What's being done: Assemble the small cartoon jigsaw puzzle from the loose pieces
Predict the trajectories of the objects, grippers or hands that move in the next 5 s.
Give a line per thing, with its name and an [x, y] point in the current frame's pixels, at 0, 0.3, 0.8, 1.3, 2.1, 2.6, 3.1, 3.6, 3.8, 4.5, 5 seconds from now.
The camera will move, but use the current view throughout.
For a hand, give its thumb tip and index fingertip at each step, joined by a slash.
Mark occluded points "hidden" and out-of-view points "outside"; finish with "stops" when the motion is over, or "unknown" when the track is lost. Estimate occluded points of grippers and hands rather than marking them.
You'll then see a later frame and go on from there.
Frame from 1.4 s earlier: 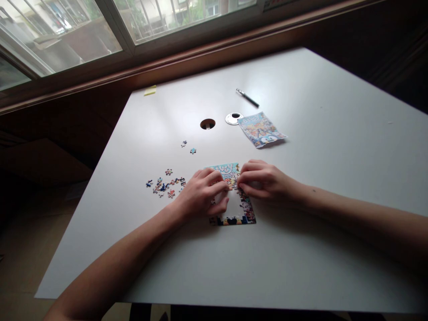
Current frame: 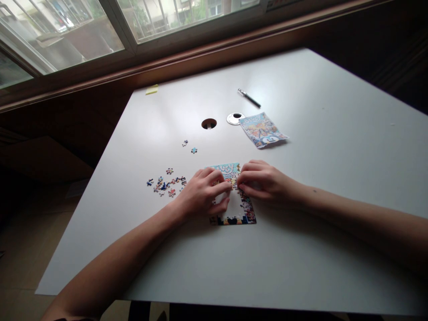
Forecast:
left hand: [228, 197]/[231, 190] [227, 197]/[231, 190] [228, 197]/[231, 190] [228, 197]/[234, 190] [228, 197]/[233, 190] [228, 196]/[233, 190] [225, 194]/[230, 186] [158, 170]/[162, 168] [163, 171]/[169, 166] [146, 185]/[150, 184] [152, 182]/[156, 181]
right hand: [242, 187]/[240, 188] [241, 188]/[239, 188] [241, 188]/[238, 188] [241, 188]/[238, 188] [242, 188]/[238, 188] [242, 188]/[237, 188] [242, 186]/[238, 189] [244, 183]/[247, 186] [247, 178]/[253, 185] stops

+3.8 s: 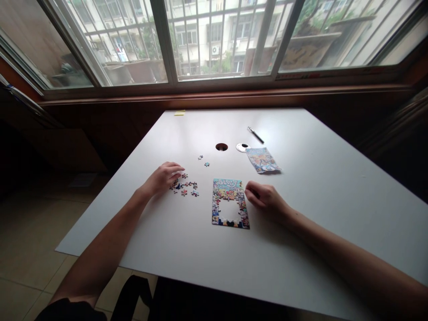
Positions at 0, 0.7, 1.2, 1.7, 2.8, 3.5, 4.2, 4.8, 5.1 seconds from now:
left hand: [181, 173]/[185, 171] [165, 181]/[168, 182] [171, 180]/[173, 181] [172, 181]/[172, 181] [174, 177]/[176, 177] [174, 178]/[175, 178] [204, 201]/[215, 189] [216, 218]/[227, 198] [217, 219]/[227, 197]
right hand: [247, 191]/[251, 197] [247, 190]/[252, 197] [249, 192]/[253, 197] [250, 193]/[254, 199] [249, 193]/[253, 199] [247, 197]/[245, 196] [240, 209]/[227, 194] [239, 208]/[228, 193] [239, 205]/[229, 192]

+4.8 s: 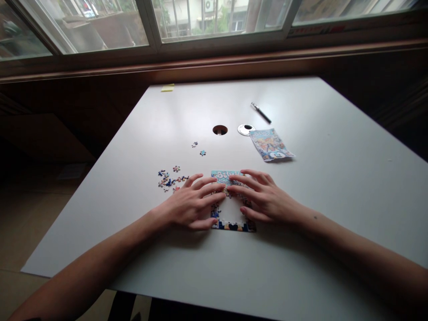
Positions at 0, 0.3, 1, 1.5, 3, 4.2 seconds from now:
left hand: [216, 222]/[229, 197] [217, 223]/[228, 195] [216, 221]/[228, 195] [172, 174]/[173, 177] [154, 165]/[151, 170] [156, 167]/[156, 172]
right hand: [243, 206]/[229, 189] [243, 204]/[231, 188] [246, 202]/[232, 191] [252, 194]/[250, 191] [255, 192]/[259, 193] [254, 192]/[257, 193]

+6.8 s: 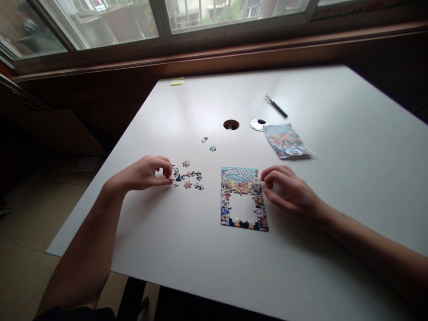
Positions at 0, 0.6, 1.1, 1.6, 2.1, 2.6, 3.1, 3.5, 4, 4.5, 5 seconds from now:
tan multicolored jigsaw piece: [171, 178] [207, 185] [206, 187] [207, 188] [206, 197] stops
left hand: [171, 181]/[166, 181] [208, 194]/[211, 182] [209, 195]/[210, 183] [210, 198]/[210, 186] [203, 200]/[207, 193] [174, 165]/[177, 166] [169, 166]/[174, 168] [171, 166]/[175, 166] [181, 166]/[188, 161] [177, 160]/[179, 161] [169, 167]/[175, 165]

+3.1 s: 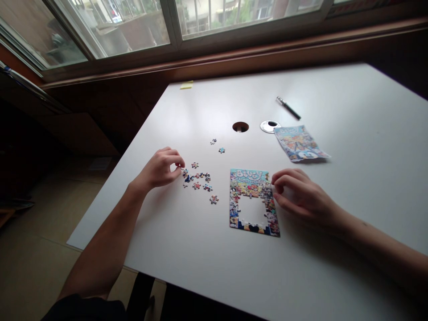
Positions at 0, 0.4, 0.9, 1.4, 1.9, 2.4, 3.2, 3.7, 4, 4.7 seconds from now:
left hand: [178, 167]/[184, 169] [180, 167]/[185, 168] [190, 167]/[197, 162] [186, 162]/[189, 162] [179, 168]/[184, 166] [185, 175]/[191, 173] [190, 172]/[193, 174] [196, 187]/[201, 187] [197, 188]/[196, 185] [203, 189]/[204, 187]

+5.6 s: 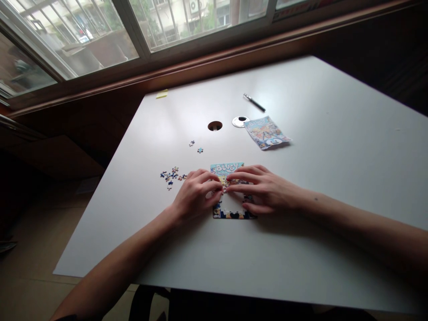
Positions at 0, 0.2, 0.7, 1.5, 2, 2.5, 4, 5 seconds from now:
left hand: [221, 190]/[224, 191] [220, 191]/[223, 191] [221, 209]/[226, 191] [224, 217]/[227, 192] [224, 217]/[227, 189] [224, 217]/[227, 189] [182, 189]/[189, 178] [185, 189]/[190, 187]
right hand: [245, 202]/[226, 192] [244, 202]/[226, 190] [245, 202]/[228, 187] [246, 203]/[230, 188] [246, 203]/[230, 187] [246, 202]/[230, 186] [248, 196]/[234, 186] [251, 178]/[245, 173]

